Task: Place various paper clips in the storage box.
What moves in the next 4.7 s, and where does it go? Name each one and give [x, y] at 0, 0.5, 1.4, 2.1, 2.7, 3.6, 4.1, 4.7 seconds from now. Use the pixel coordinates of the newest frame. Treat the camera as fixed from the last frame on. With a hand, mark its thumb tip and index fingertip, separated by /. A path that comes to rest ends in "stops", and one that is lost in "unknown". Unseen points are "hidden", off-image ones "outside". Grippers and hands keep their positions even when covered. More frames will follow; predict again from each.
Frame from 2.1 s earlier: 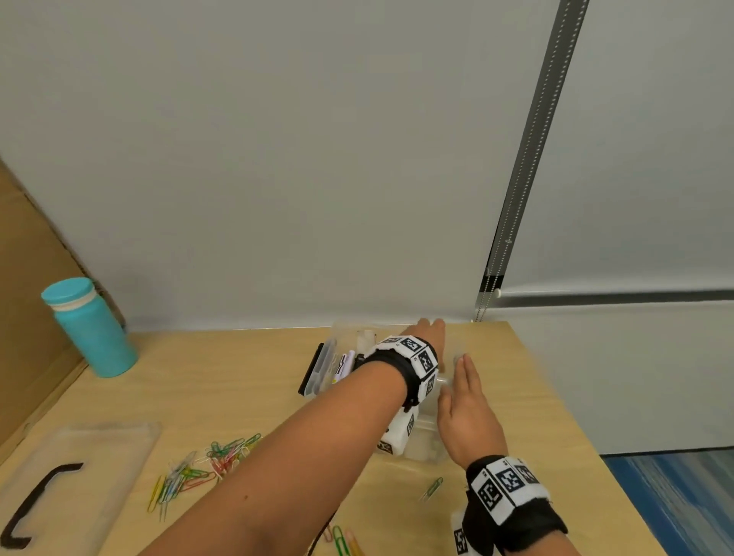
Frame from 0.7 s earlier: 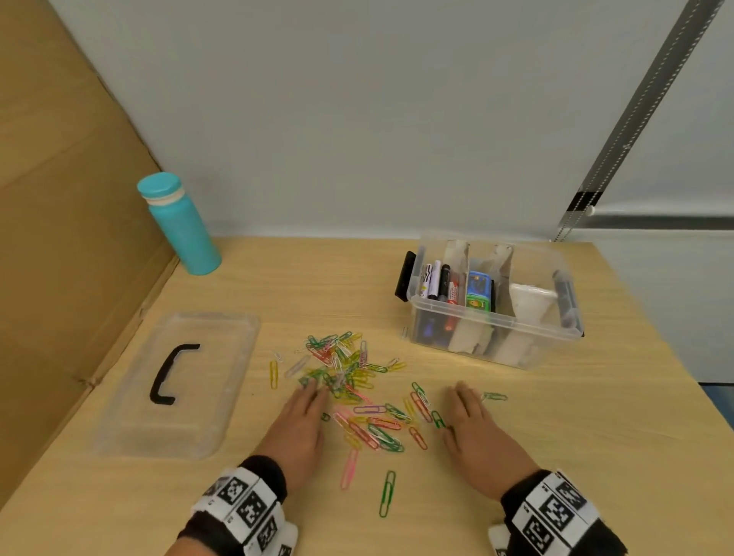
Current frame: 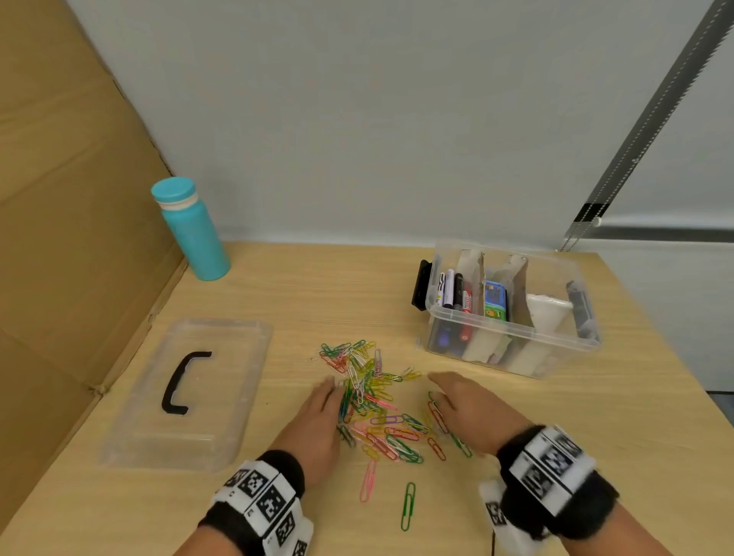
clear plastic storage box: [508, 312] [508, 312] [508, 312] [508, 312] [508, 312] [506, 312] [482, 318] [480, 306]
bunch of colored paper clips: [374, 404] [379, 410] [387, 420] [390, 403] [387, 397] [386, 400] [409, 376] [395, 364]
left hand: [328, 423]/[340, 374] [346, 399]/[360, 360] [363, 356]/[364, 327] [366, 408]/[376, 385] [376, 387]/[380, 377] [376, 397]/[378, 399] [423, 381]/[428, 374] [526, 344]/[517, 344]
right hand: [435, 393]/[427, 370] [404, 402]/[395, 360] [425, 454]/[448, 405] [413, 412]/[399, 390] [485, 369]/[470, 356] [585, 294]/[589, 286] [544, 345]/[565, 317] [547, 349]/[568, 319]

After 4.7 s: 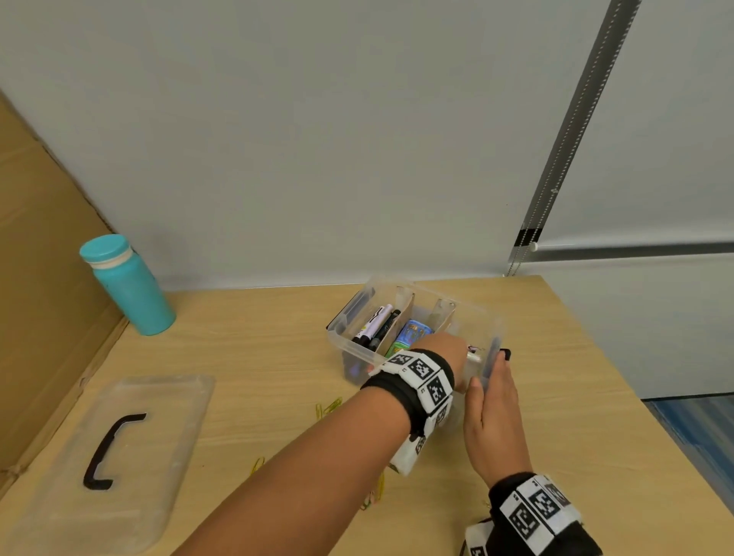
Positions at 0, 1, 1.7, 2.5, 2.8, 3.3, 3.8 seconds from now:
bunch of colored paper clips: [329, 410] [326, 454] [338, 450] [299, 451] [300, 450] [342, 432] [319, 419]
small bunch of colored paper clips: hidden hidden hidden [445, 359] [437, 373] hidden hidden
left hand: [458, 378]/[448, 379] [316, 554]/[297, 442] [310, 459]/[317, 438] [300, 458]/[304, 438] [307, 455]/[310, 437] [342, 443]/[351, 427] [468, 366]/[466, 358]
right hand: [475, 382]/[497, 348] [337, 498]/[332, 426] [347, 443]/[337, 439] [443, 370]/[434, 366] [449, 367]/[435, 375] [485, 364]/[487, 349] [492, 378]/[490, 353]

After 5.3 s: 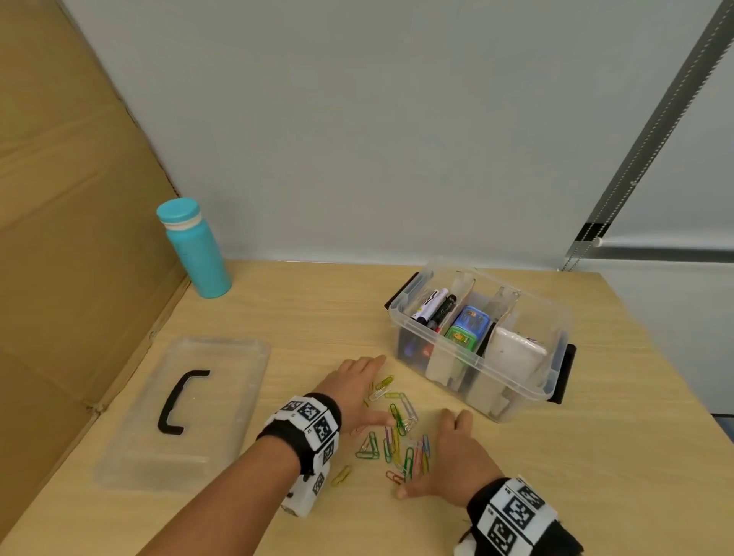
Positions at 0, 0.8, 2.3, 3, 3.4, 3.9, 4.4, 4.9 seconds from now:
bunch of colored paper clips: [396, 438] [384, 428] [524, 357] [387, 445] stops
left hand: [395, 422]/[386, 357] [368, 429]/[373, 406] [510, 354]/[518, 348] [362, 479]/[354, 421] [345, 437]/[348, 431] [370, 430]/[358, 418] [324, 414]/[336, 412] [335, 446]/[329, 443]
right hand: [392, 492]/[433, 412] [394, 429]/[385, 418] [545, 365]/[520, 352] [418, 469]/[423, 452] [420, 454]/[421, 458] [409, 437]/[416, 437] [426, 429]/[413, 432] [392, 465]/[396, 458]

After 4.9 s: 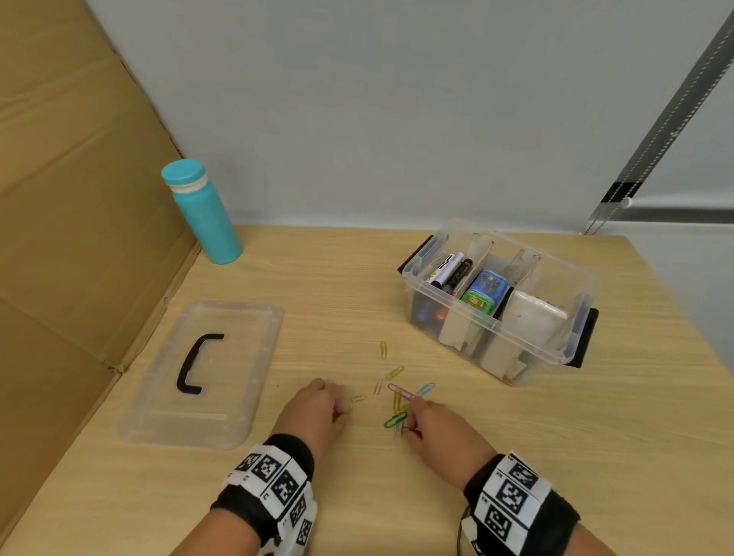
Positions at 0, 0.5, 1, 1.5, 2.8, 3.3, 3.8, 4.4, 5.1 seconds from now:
bunch of colored paper clips: [398, 404] [337, 389] hidden hidden hidden [374, 355] [374, 357] [375, 360] hidden
left hand: [349, 406]/[343, 403] [335, 375]/[344, 377] [365, 399]/[355, 387] [360, 397]/[356, 394] [376, 382]/[375, 382] [374, 357]/[383, 352] [401, 359]/[392, 359] [374, 350]/[379, 361] [389, 345]/[371, 340]
right hand: [405, 425]/[409, 418] [439, 387]/[432, 400] [400, 412]/[395, 404] [409, 377]/[415, 386] [431, 362]/[434, 372] [433, 386]/[429, 383] [431, 373]/[438, 387] [416, 394]/[424, 389] [416, 394]/[421, 396]

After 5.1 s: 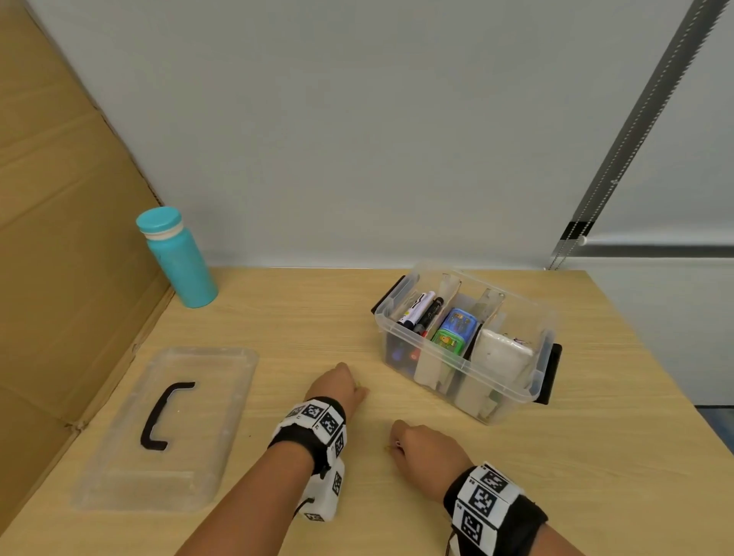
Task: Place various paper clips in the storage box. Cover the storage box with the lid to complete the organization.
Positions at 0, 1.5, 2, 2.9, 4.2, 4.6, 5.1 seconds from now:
clear lid with black handle: [171, 423] [171, 423] [171, 423] [171, 423] [231, 364] [400, 308] [474, 328]
left hand: [365, 387]/[346, 383] [378, 384]/[377, 395] [511, 362]/[506, 355] [229, 392]/[220, 368] [199, 333]/[208, 293] [326, 284]/[297, 239] [414, 285]/[404, 269]
right hand: [392, 439]/[398, 440] [535, 332]/[531, 316] [527, 345]/[546, 312] [502, 339]/[512, 310] [265, 315]/[282, 270] [491, 298]/[487, 294] [506, 345]/[563, 322]

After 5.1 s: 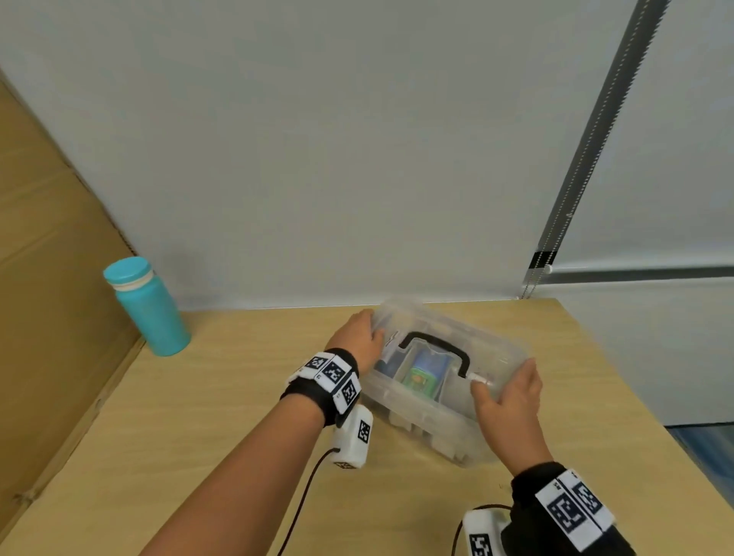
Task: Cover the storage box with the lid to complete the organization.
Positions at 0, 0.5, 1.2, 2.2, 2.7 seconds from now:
clear plastic storage box: [442, 392] [413, 395] [409, 388] stops
clear lid with black handle: [442, 367] [414, 369] [409, 359] stops
left hand: [382, 325]/[373, 309] [362, 354]/[338, 336] [372, 357]/[317, 332] [374, 359]/[344, 334] [371, 362]/[337, 331]
right hand: [474, 383]/[527, 356] [458, 361]/[489, 329] [438, 344]/[472, 316] [437, 348]/[478, 320] [438, 349]/[482, 317]

